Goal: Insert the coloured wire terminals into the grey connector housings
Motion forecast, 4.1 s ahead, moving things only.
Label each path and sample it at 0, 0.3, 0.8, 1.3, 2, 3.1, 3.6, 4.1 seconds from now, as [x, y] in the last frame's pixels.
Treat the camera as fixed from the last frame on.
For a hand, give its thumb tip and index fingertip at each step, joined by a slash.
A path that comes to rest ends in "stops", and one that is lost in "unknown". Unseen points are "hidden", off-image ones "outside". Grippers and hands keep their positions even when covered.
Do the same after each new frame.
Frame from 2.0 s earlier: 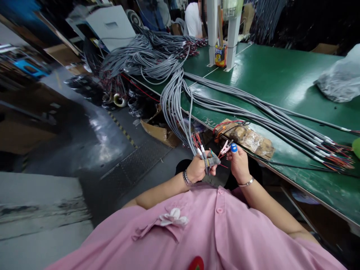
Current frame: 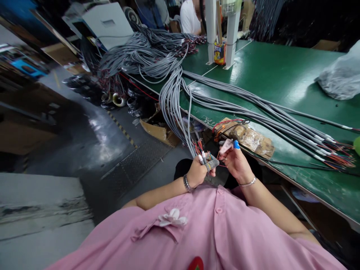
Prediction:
left hand: [219, 161]/[215, 164] [216, 161]/[213, 164] [218, 157]/[215, 161] [214, 160]/[212, 162] [217, 158]/[214, 162] [223, 173]/[217, 174] [218, 165]/[215, 168] [216, 164]/[215, 167]
right hand: [235, 141]/[225, 146] [232, 143]/[224, 145] [232, 143]/[224, 143] [231, 144]/[224, 146] [234, 141]/[226, 143] [219, 163]/[219, 165] [223, 165]/[222, 163] [218, 160]/[220, 162]

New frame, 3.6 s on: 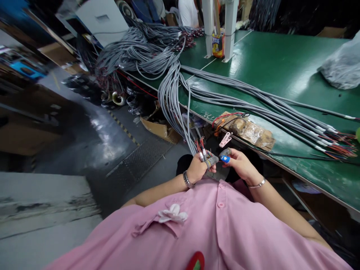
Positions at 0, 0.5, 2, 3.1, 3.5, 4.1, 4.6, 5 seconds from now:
left hand: [218, 159]/[216, 162] [217, 157]/[215, 161] [223, 167]/[218, 167] [222, 153]/[220, 156] [223, 154]/[221, 157] [219, 156]/[214, 159] [220, 150]/[215, 155] [218, 152]/[215, 157]
right hand: [223, 158]/[222, 156] [218, 154]/[220, 156] [222, 157]/[224, 161] [233, 138]/[226, 144] [232, 136]/[227, 141] [232, 136]/[225, 140] [233, 136]/[225, 140] [236, 138]/[224, 143]

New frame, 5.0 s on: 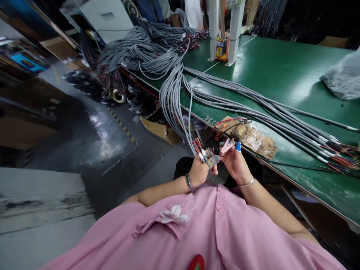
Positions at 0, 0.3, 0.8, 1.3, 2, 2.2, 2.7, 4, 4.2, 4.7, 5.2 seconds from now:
bundle of grey cables with coloured wire ends: [172, 106] [171, 107] [171, 108] [171, 106] [167, 112] [164, 112] [159, 116] [160, 112] [162, 110] [167, 110] [167, 110]
left hand: [219, 158]/[215, 162] [218, 161]/[216, 166] [216, 163]/[215, 161] [220, 160]/[219, 156] [216, 164]/[218, 158] [215, 164]/[216, 157] [221, 185]/[223, 170] [175, 158]/[180, 153] [175, 157]/[181, 154] [212, 164]/[217, 159] [211, 167]/[210, 174]
right hand: [237, 144]/[225, 148] [223, 161]/[223, 161] [234, 147]/[225, 151] [235, 142]/[227, 147] [237, 157]/[232, 156] [236, 162]/[233, 159] [214, 186]/[211, 178] [222, 176]/[220, 177] [228, 176]/[226, 177] [209, 172]/[210, 173] [216, 164]/[215, 160]

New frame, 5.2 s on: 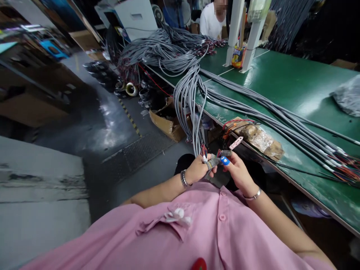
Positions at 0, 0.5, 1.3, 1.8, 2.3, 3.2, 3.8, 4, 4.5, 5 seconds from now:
left hand: [218, 161]/[216, 168] [224, 166]/[217, 167] [224, 165]/[218, 167] [221, 158]/[218, 163] [219, 158]/[215, 164] [222, 162]/[216, 167] [223, 163]/[216, 167] [221, 161]/[215, 165] [228, 156]/[223, 160] [230, 156]/[224, 160]
right hand: [223, 158]/[222, 156] [223, 159]/[224, 160] [221, 157]/[222, 159] [223, 156]/[223, 158] [222, 157]/[221, 157] [227, 157]/[224, 153] [224, 155]/[226, 150] [235, 151]/[230, 150] [244, 142]/[235, 147] [245, 139]/[233, 140]

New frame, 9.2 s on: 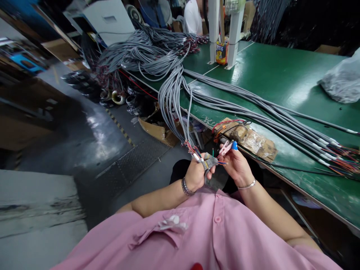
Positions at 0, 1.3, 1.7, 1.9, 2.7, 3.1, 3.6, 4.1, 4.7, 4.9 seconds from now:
left hand: [216, 159]/[212, 165] [217, 160]/[213, 165] [216, 159]/[213, 165] [215, 161]/[212, 166] [220, 169]/[216, 173] [219, 167]/[217, 172] [214, 163]/[212, 168] stops
right hand: [232, 144]/[227, 144] [231, 143]/[227, 145] [235, 143]/[226, 146] [238, 144]/[225, 149] [222, 164]/[221, 165] [220, 165]/[222, 167] [217, 161]/[220, 164] [212, 159]/[215, 162] [215, 158]/[220, 165] [215, 158]/[216, 162]

